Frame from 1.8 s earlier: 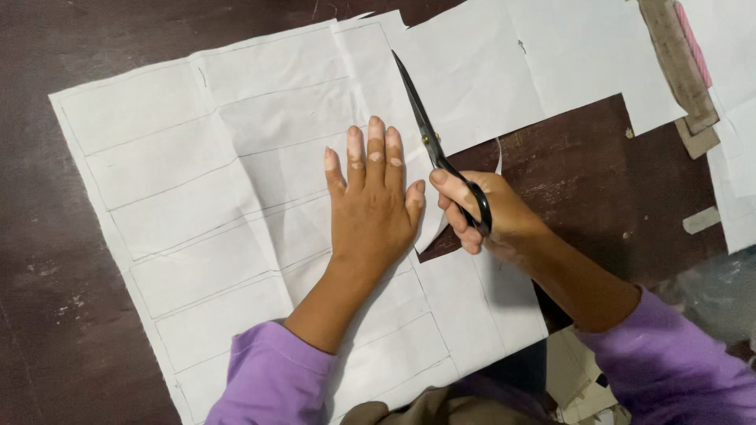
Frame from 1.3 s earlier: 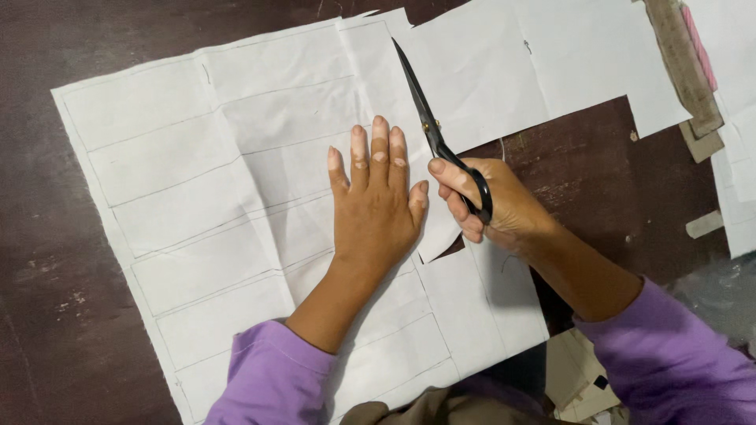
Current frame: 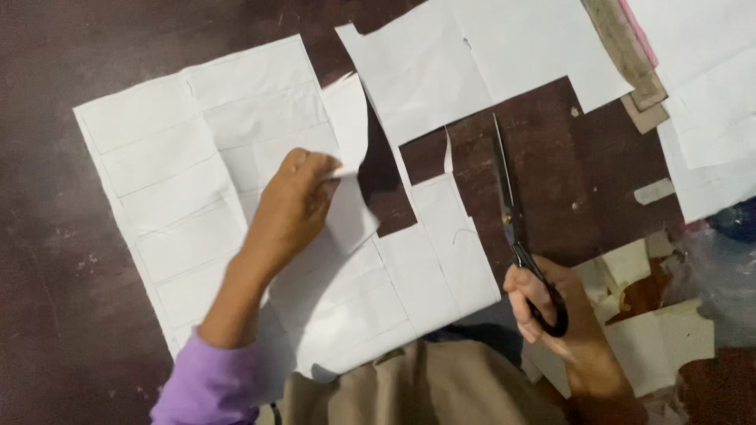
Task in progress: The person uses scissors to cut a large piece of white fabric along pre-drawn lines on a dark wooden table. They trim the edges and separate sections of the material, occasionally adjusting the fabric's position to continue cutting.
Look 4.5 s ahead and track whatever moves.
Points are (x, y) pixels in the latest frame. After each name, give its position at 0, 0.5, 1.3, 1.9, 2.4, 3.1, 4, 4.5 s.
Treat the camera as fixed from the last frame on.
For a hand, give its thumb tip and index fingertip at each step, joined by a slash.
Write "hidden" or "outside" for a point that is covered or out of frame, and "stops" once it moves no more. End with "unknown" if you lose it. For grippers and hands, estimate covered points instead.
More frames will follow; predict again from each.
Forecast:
black scissors: (512, 221) (465, 260) (466, 273) (465, 270) (467, 272) (469, 275) (484, 242) (530, 183)
rectangular white fabric strip: (348, 153) (384, 203) (392, 250) (392, 250) (392, 249) (392, 251) (391, 244) (264, 267)
left hand: (333, 186)/(337, 168) (387, 204)/(364, 170) (420, 227)/(416, 227) (423, 226)/(417, 225) (424, 226)/(418, 226) (423, 227)/(419, 227) (415, 216)/(412, 220) unknown
right hand: (513, 272)/(511, 295) (474, 314)/(474, 310) (490, 327)/(484, 325) (491, 322)/(484, 324) (488, 323)/(490, 328) (489, 331)/(491, 333) (490, 298)/(491, 303) (507, 238)/(498, 229)

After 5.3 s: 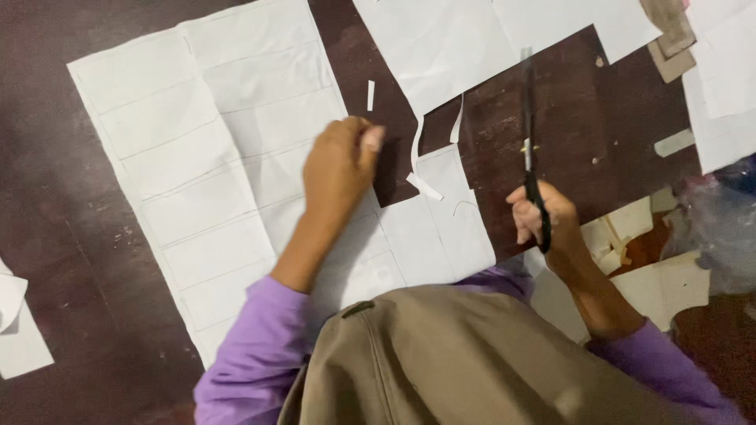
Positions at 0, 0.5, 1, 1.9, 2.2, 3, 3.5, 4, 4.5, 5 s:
black scissors: (529, 150) (511, 202) (505, 180) (604, 164) (664, 164) (622, 279) (705, 289) (738, 271) (667, 241) (572, 271)
large white fabric with drawn lines: (250, 177) (250, 177) (250, 177) (250, 177) (250, 177) (247, 170) (264, 153) (395, 124) (379, 94) (420, 94)
notched white fabric offcut: (490, 35) (524, 49) (539, 51) (574, 95) (591, 154) (549, 256) (565, 250) stops
small white fabric scrap: (424, 187) (424, 187) (424, 187) (424, 187) (424, 187) (424, 187) (424, 187) (424, 187) (424, 187) (458, 138)
long thin bent fabric strip: (457, 122) (457, 122) (457, 122) (457, 122) (457, 122) (428, 67) (460, 56) (567, 222) (558, 243) (626, 202)
left hand: (377, 138)/(363, 127) (431, 154)/(427, 124) (442, 115)/(446, 84) (519, 207)/(507, 195) (556, 258)/(559, 242) (140, 134)/(133, 143) (270, 96)/(214, 76) (405, 89)/(413, 61) (444, 92)/(434, 50) (468, 165)/(457, 136)
right hand: (517, 201)/(511, 198) (519, 255)/(530, 243) (521, 239)/(549, 213) (573, 221)/(566, 207) (604, 210)/(619, 200) (596, 278)/(589, 271) (664, 286)/(654, 288) (696, 272)/(687, 273) (629, 270)/(613, 273) (569, 322)/(562, 305)

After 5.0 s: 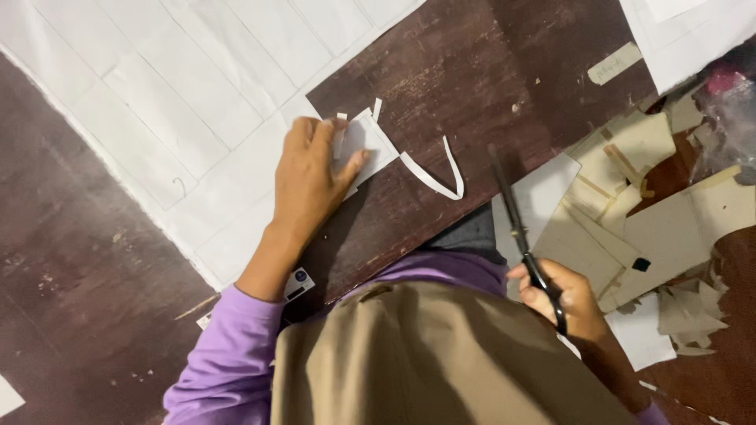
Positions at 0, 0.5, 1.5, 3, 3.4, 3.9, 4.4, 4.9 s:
black scissors: (520, 236) (457, 240) (437, 214) (538, 175) (553, 187) (476, 236) (449, 225) (445, 219)
small white fabric scrap: (377, 110) (377, 110) (377, 110) (372, 81) hidden hidden hidden hidden
left hand: (363, 150)/(341, 121) (378, 153)/(375, 112) (388, 144)/(365, 100) (364, 102)/(365, 94) (382, 83)/(382, 84) (353, 155)/(323, 114) (353, 167)/(317, 129) (366, 174)/(345, 129)
right hand: (520, 293)/(514, 275) (481, 290)/(474, 287) (449, 258)/(439, 271) (517, 224)/(504, 228) (528, 231)/(516, 234) (492, 289)/(493, 284) (467, 266)/(461, 276) (458, 259)/(462, 276)

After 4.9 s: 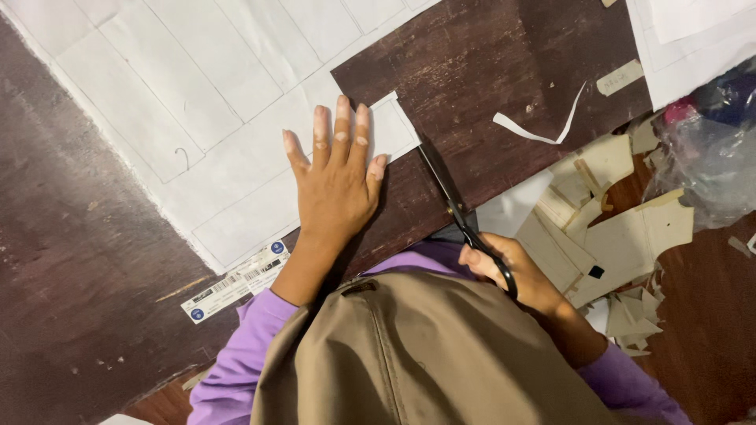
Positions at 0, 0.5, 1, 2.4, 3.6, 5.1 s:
black scissors: (455, 210) (453, 200) (453, 202) (448, 191) (442, 181) (440, 163)
right hand: (465, 252)/(468, 268) (461, 244)/(469, 261) (460, 246)/(471, 262) (452, 238)/(470, 261) (444, 225)/(456, 241) (451, 208)/(459, 226)

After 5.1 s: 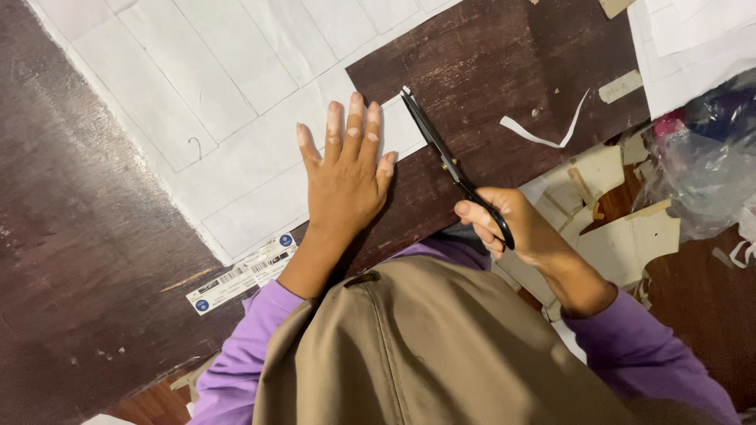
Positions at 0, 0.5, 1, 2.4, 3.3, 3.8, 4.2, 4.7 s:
black scissors: (449, 163) (447, 161) (513, 174) (545, 195) (437, 222) (430, 214) (424, 211) (422, 211)
large white fabric with drawn lines: (213, 65) (213, 65) (218, 55) (456, 54) (462, 73) stops
left hand: (395, 154)/(377, 105) (394, 153)/(378, 105) (365, 1)/outside (457, 71)/(457, 6) (333, 152)/(310, 111) stops
right hand: (458, 206)/(465, 225) (455, 204)/(462, 221) (501, 215)/(494, 234) (519, 240)/(514, 253) (464, 269)/(459, 278) (444, 260)/(453, 269) (437, 255)/(453, 267) (437, 256)/(463, 268)

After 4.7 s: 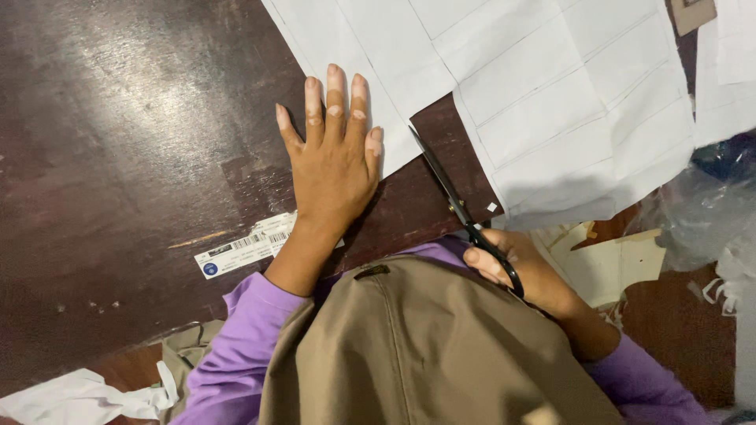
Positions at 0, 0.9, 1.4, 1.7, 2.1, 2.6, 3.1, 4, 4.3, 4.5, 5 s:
black scissors: (456, 204) (452, 196) (444, 183) (439, 181) (434, 170) (428, 166) (419, 148) (407, 125) (405, 123) (399, 112) (402, 108)
large white fabric with drawn lines: (517, 71) (517, 71) (517, 71) (517, 71) (517, 71) (517, 71) (517, 71) (517, 71) (489, 31) (481, 29) (457, 9)
left hand: (377, 128)/(359, 80) (390, 133)/(358, 78) (391, 136)/(356, 78) (391, 135)/(355, 78) (379, 133)/(354, 78) (379, 133)/(351, 79) (379, 133)/(351, 79) (379, 134)/(352, 79) (336, 58)/outside (328, 59)/(299, 1) (327, 55)/outside
right hand: (465, 253)/(490, 269) (464, 247)/(475, 261) (454, 232)/(466, 249) (443, 231)/(483, 249) (443, 220)/(456, 239) (431, 217)/(454, 235) (426, 194)/(447, 216) (415, 173)/(424, 195) (414, 171)/(422, 195) (411, 156)/(417, 183) (404, 154)/(416, 178)

